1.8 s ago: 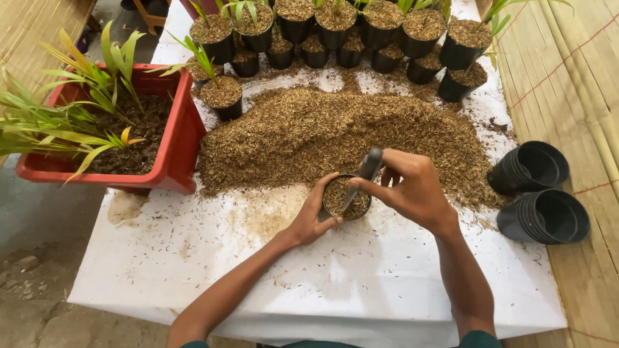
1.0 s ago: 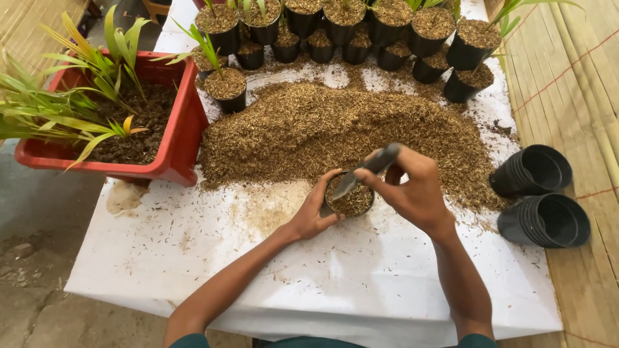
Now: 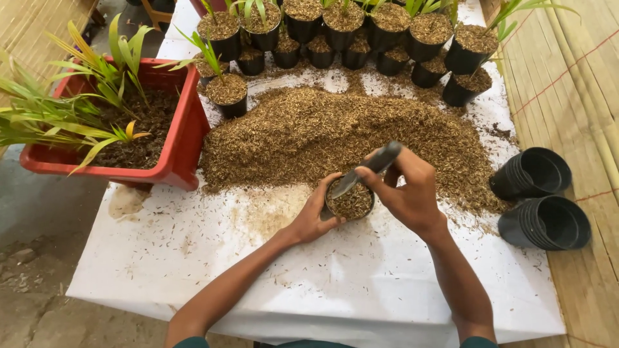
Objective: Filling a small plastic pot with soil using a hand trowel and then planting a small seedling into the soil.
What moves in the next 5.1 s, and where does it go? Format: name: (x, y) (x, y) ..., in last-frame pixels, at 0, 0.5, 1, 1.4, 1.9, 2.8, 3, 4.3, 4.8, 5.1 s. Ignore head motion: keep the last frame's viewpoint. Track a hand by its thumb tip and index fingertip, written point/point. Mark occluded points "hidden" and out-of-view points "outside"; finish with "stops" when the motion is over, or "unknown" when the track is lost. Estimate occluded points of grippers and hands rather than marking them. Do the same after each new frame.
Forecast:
black hand trowel: (363, 171) (354, 176) (358, 173) (351, 178) (360, 173) (361, 173) (360, 174) (365, 170) stops
right hand: (357, 172)/(368, 161) (348, 180)/(356, 170) (352, 176)/(362, 166) (344, 183)/(352, 175) (355, 177)/(366, 162) (354, 177)/(365, 165) (354, 179)/(363, 167) (362, 171)/(368, 165) (362, 171)/(366, 158) (365, 174)/(369, 157)

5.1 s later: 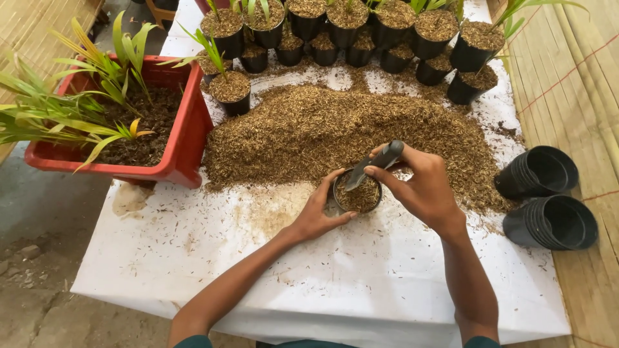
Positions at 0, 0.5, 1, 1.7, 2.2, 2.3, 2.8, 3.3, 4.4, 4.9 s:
black hand trowel: (371, 166) (373, 161) (370, 166) (378, 163) (383, 155) (371, 165) (372, 164) (366, 171) (359, 170) (365, 169)
small black plastic pot of soil: (357, 193) (357, 192) (357, 193) (357, 191) (358, 191) (357, 191) (357, 191) (356, 190) (346, 184) (350, 188)
left hand: (358, 219)/(346, 172) (358, 218)/(345, 171) (358, 219)/(346, 171) (358, 218)/(345, 171) (358, 220)/(346, 171) (358, 218)/(346, 170) (358, 219)/(346, 171) (358, 216)/(345, 171) (354, 205)/(337, 166) (358, 213)/(340, 169)
right hand: (368, 172)/(372, 155) (368, 165)/(375, 155) (363, 172)/(375, 163) (369, 168)/(388, 164) (377, 160)/(391, 152) (366, 171)/(377, 166) (364, 169)/(376, 160) (359, 176)/(368, 169) (352, 178)/(361, 170) (358, 177)/(366, 170)

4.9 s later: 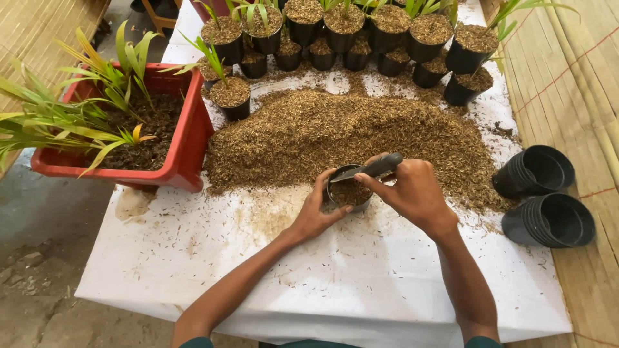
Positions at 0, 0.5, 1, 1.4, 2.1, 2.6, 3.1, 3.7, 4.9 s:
black hand trowel: (364, 170) (392, 163) (372, 172) (368, 173) (370, 168) (369, 165) (369, 167) (371, 167) (381, 158)
left hand: (358, 214)/(339, 171) (357, 229)/(340, 185) (357, 221)/(348, 173) (358, 220)/(351, 175) (356, 218)/(349, 177) (357, 220)/(349, 179) (357, 221)/(350, 178) (357, 221)/(347, 173) (362, 222)/(345, 173)
right hand: (357, 178)/(364, 171) (384, 170)/(392, 164) (364, 182)/(378, 179) (363, 183)/(369, 172) (364, 177)/(370, 167) (361, 174)/(369, 168) (365, 175)/(372, 167) (365, 177)/(378, 174) (366, 164)/(382, 161)

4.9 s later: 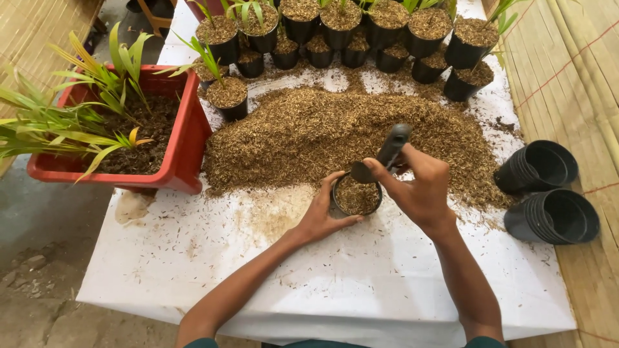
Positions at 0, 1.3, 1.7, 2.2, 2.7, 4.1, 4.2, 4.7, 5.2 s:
black hand trowel: (380, 158) (400, 161) (388, 164) (388, 167) (383, 168) (375, 177) (378, 176) (369, 183) (380, 187)
left hand: (363, 223)/(345, 173) (364, 219)/(343, 173) (363, 217)/(342, 173) (361, 218)/(343, 173) (355, 219)/(346, 171) (345, 222)/(348, 176) stops
right hand: (365, 163)/(381, 161) (389, 148)/(396, 159) (380, 151)/(382, 160) (382, 152)/(385, 162) (378, 155)/(382, 166) (367, 164)/(372, 179) (371, 162)/(378, 176) (360, 170)/(367, 183) (369, 174)/(381, 187)

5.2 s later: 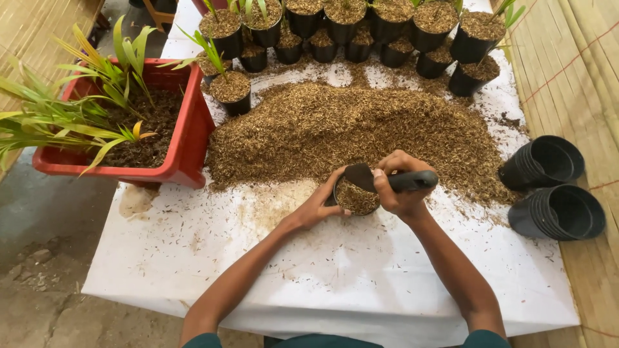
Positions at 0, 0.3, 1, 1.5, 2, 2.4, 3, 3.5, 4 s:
black hand trowel: (384, 180) (380, 183) (382, 182) (375, 177) (385, 174) (384, 172) (393, 174) (373, 178) (370, 184)
right hand: (374, 167)/(385, 180) (369, 171)/(383, 184) (369, 172)/(382, 186) (361, 174)/(370, 181) (373, 166)/(382, 175) (371, 163)/(381, 172) (380, 163)/(388, 175) (361, 171)/(371, 180) (359, 178)/(370, 186)

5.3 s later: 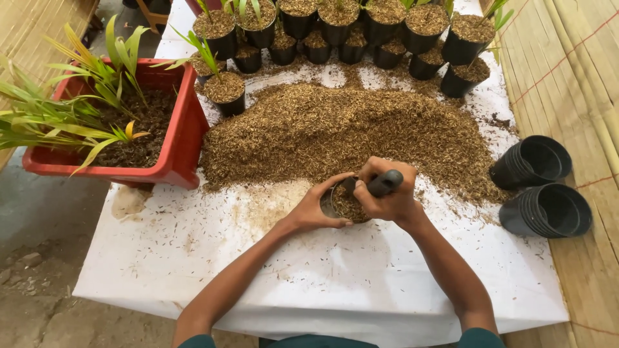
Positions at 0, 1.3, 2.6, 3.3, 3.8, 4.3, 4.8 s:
black hand trowel: (369, 187) (371, 185) (391, 169) (373, 172) (382, 171) (377, 170) (365, 174)
left hand: (352, 228)/(354, 176) (353, 229)/(354, 175) (353, 229)/(352, 177) (358, 223)/(337, 177) (359, 223)/(336, 176) (361, 226)/(342, 176) (356, 223)/(346, 174)
right hand: (356, 179)/(367, 191) (359, 183)/(368, 193) (379, 157)/(387, 168) (362, 162)/(365, 171) (368, 152)/(375, 168) (363, 152)/(370, 167) (347, 165)/(356, 175)

